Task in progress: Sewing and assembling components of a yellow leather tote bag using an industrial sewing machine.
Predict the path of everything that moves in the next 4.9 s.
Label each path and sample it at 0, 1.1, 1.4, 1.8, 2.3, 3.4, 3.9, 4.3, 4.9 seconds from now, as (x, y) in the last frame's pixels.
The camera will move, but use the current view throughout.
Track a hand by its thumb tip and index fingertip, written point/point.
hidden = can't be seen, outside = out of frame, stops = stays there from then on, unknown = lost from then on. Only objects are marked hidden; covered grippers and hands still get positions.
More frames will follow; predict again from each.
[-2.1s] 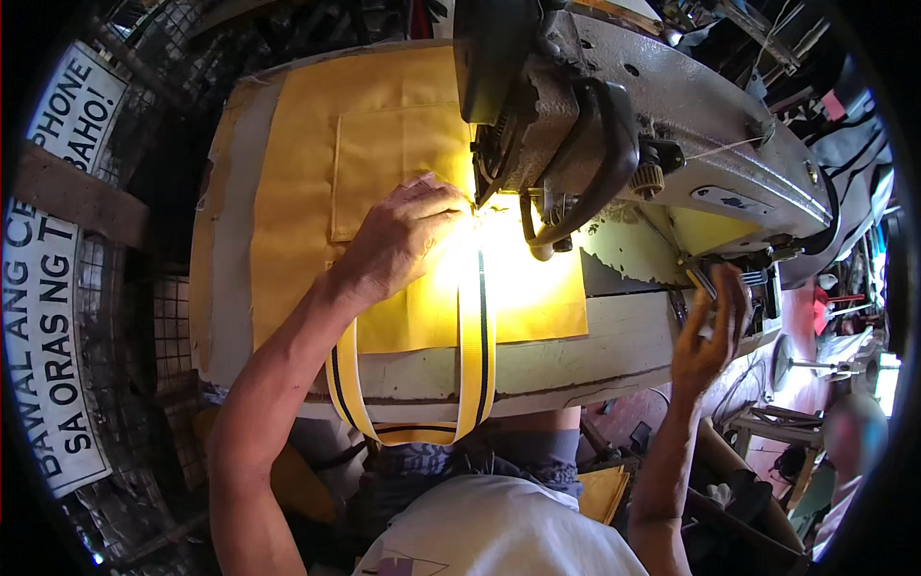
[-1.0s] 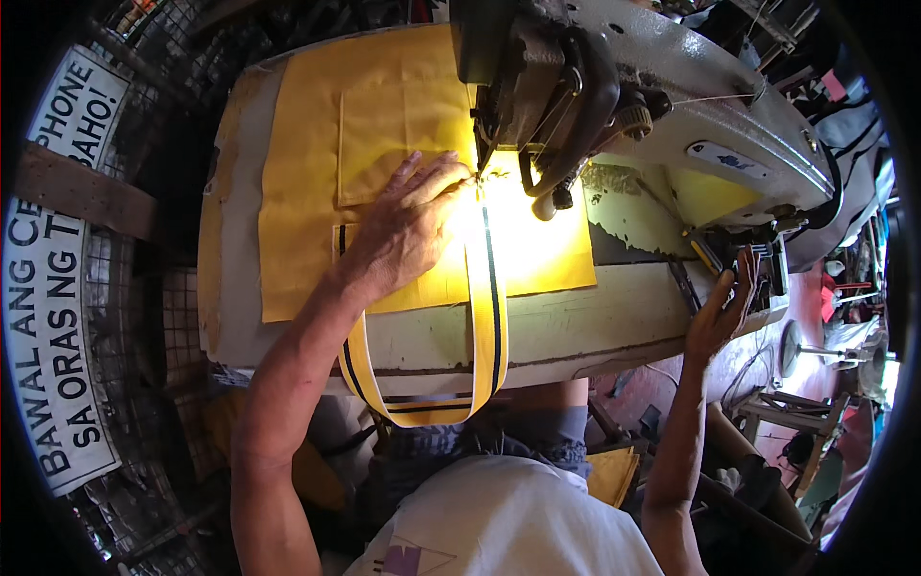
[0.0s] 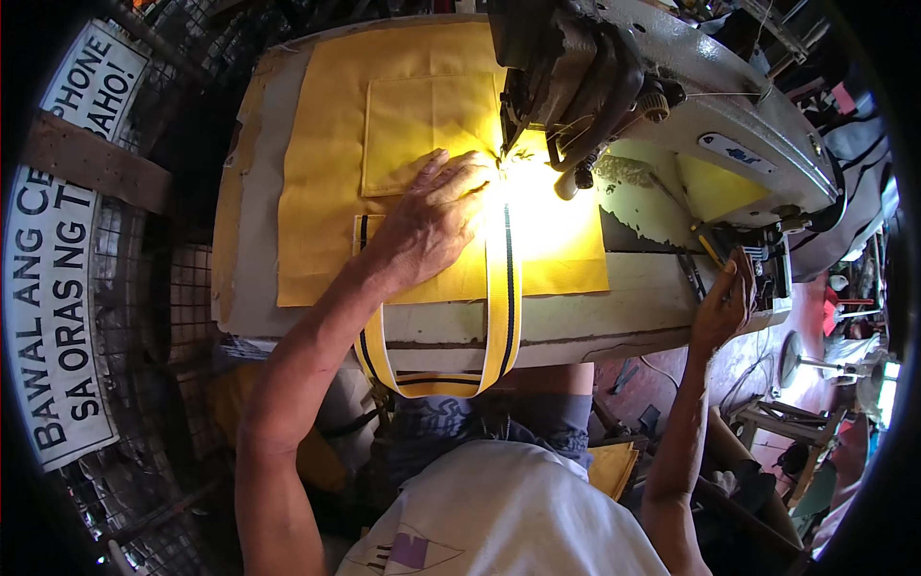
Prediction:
yellow leather bag panel with pocket and striped handle: (417, 158) (418, 150) (418, 150) (421, 147) (416, 157) (436, 145) (416, 155) (361, 200) (353, 226)
left hand: (479, 216)/(497, 188) (478, 200)/(493, 178) (482, 198)/(495, 174) (479, 201)/(495, 172) (477, 215)/(490, 180) (503, 200)/(511, 156) (482, 208)/(488, 151) (405, 265)/(414, 214) (451, 207)/(445, 201)
right hand: (732, 264)/(735, 250) (732, 267)/(753, 248) (732, 267)/(752, 249) (734, 268)/(748, 251) (731, 267)/(734, 252) (830, 262)/(837, 250) (828, 180)/(831, 161) (826, 169)/(824, 149) (693, 274)/(691, 253)

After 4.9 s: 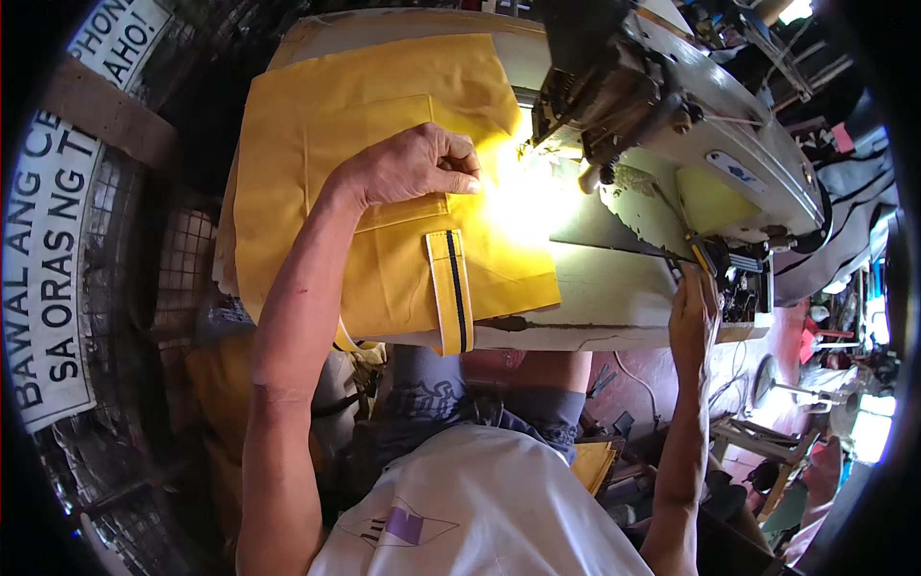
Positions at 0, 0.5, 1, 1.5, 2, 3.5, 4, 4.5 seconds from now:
yellow leather bag panel with pocket and striped handle: (377, 199) (376, 189) (379, 195) (327, 166) (313, 178) (328, 239) (210, 367) (229, 525)
dark thread snips: (676, 271) (470, 217) (627, 242) (465, 221) (413, 198) (639, 263) stops
left hand: (475, 192)/(468, 186) (487, 196)/(482, 190) (535, 301)/(499, 241) (332, 220)/(336, 203) (331, 227)/(330, 198) (365, 350)/(372, 322) (190, 359)/(190, 346) outside
right hand: (684, 280)/(684, 261) (473, 232)/(492, 220) (624, 259)/(624, 248) (465, 239)/(475, 217) (426, 207)/(436, 204) (473, 337)/(444, 328) (506, 218)/(502, 185) (488, 229)/(483, 202)

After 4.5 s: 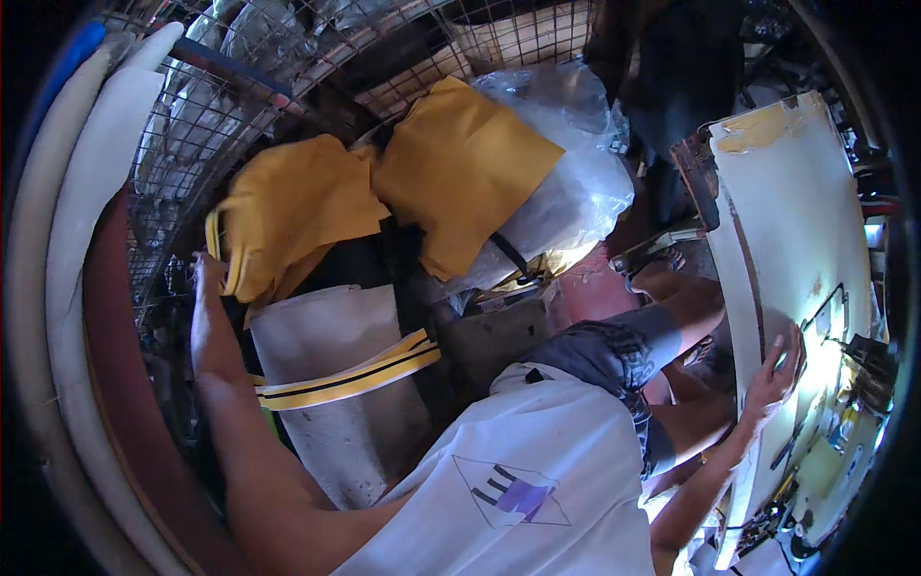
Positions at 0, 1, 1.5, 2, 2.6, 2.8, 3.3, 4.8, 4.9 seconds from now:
yellow leather bag panel with pocket and striped handle: (295, 209) (374, 219) stops
plain yellow leather panel: (458, 173) (468, 158) (469, 159) (438, 104) (777, 222) (787, 227) (779, 240) (756, 274) (753, 270)
left hand: (222, 262)/(195, 252) (519, 202)/(498, 178) (508, 201)/(501, 182) (448, 77)/(459, 85) (715, 306)/(724, 284) (746, 310)/(770, 302) (805, 351)/(809, 352) (802, 293)/(829, 269) (802, 291)/(829, 270)
right hand: (784, 338)/(795, 323) (783, 348)/(794, 331) (777, 347)/(792, 330) (769, 347)/(786, 334) (789, 381)/(808, 366) (787, 371)/(822, 364) (755, 374)/(776, 362) (797, 383)/(806, 375) (796, 378)/(803, 370)

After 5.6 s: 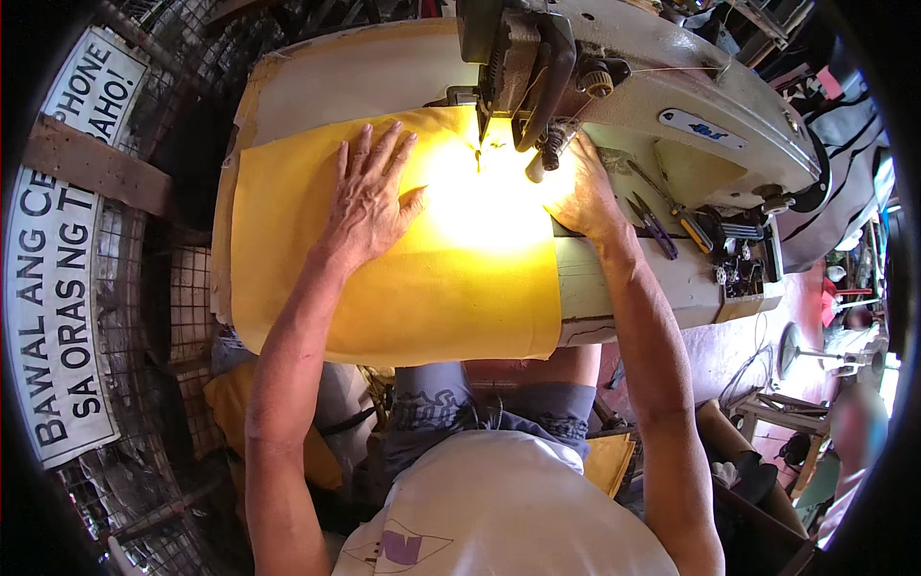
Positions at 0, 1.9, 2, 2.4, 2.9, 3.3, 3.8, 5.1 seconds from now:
plain yellow leather panel: (399, 240) hidden hidden (439, 236) (391, 238) stops
yellow strap with black stripe: hidden (377, 573) (379, 572) (384, 546) (375, 474) (473, 414) (416, 263) (401, 90)

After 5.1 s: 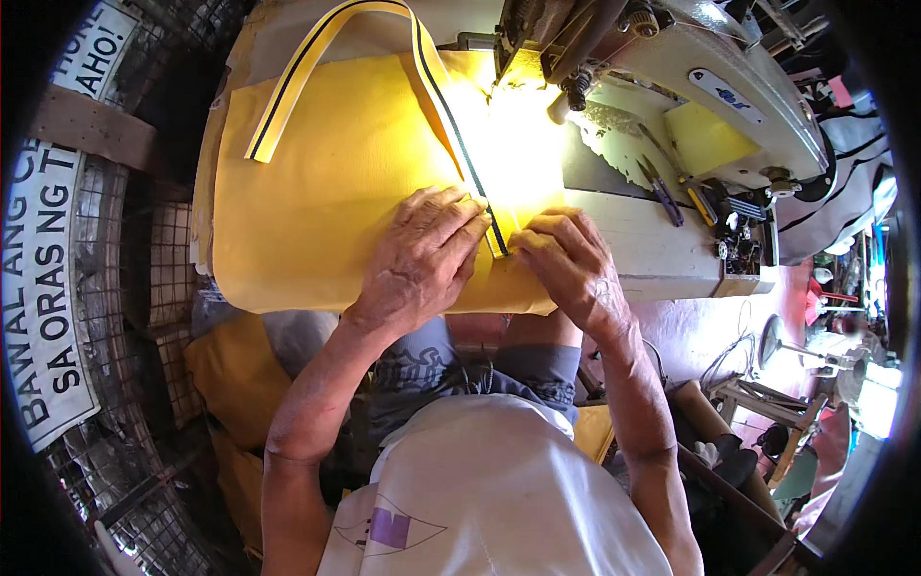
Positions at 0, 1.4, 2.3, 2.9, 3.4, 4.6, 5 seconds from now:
yellow strap with black stripe: (410, 29) (434, 88) (425, 65) (404, 18) (398, 33) (458, 122) (573, 292)
left hand: (470, 244)/(485, 218) (496, 304)/(510, 260) (481, 279)/(499, 248) (485, 255)/(492, 229) (485, 257)/(477, 246) (276, 125)/(261, 104) (355, 142)/(368, 133)
right hand: (528, 268)/(525, 238) (521, 239)/(535, 208) (532, 295)/(518, 241) (518, 253)/(511, 224) (492, 250)/(497, 237) (712, 259)/(702, 247) (777, 334)/(777, 328)

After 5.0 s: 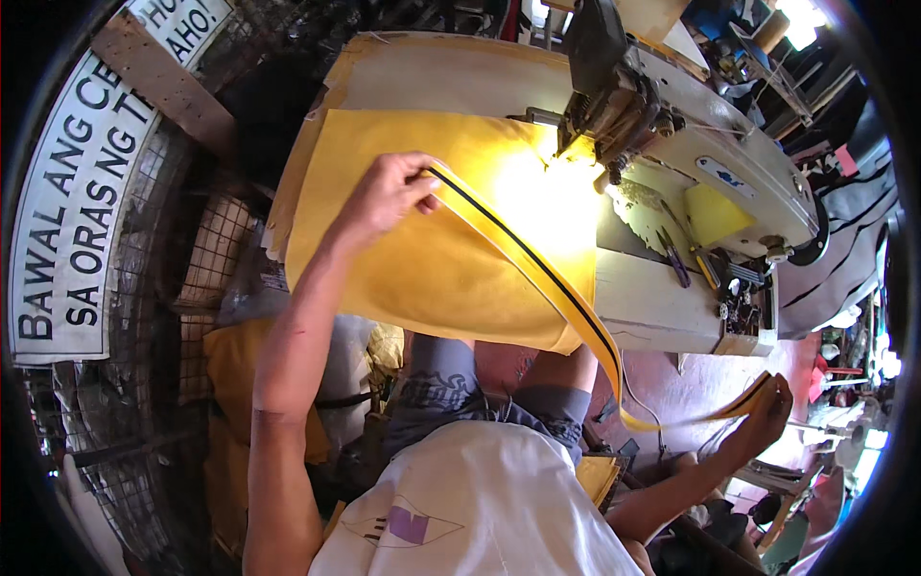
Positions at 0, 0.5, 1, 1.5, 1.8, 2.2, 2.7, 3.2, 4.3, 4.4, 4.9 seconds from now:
yellow strap with black stripe: (593, 331) (551, 344) (558, 354) (562, 340) (557, 336) (557, 334) (558, 336) (558, 331) (615, 337) (627, 349) (626, 353)
left hand: (433, 181)/(443, 176) (541, 216)/(542, 196) (534, 215)/(535, 206) (530, 230)/(530, 216) (532, 232)/(532, 215) (532, 232)/(532, 222) (532, 237)/(538, 228) (514, 243)/(529, 237) (610, 273)/(642, 275) (627, 290)/(662, 293) (537, 257)/(571, 238)
right hand: (770, 383)/(770, 380) (565, 250)/(579, 228) (555, 275)/(554, 260) (546, 257)/(550, 246) (553, 239)/(551, 228) (555, 238)/(554, 232) (560, 241)/(552, 231) (571, 282)/(553, 249) (659, 339)/(542, 279) (711, 314)/(562, 277) (571, 262)/(559, 258)

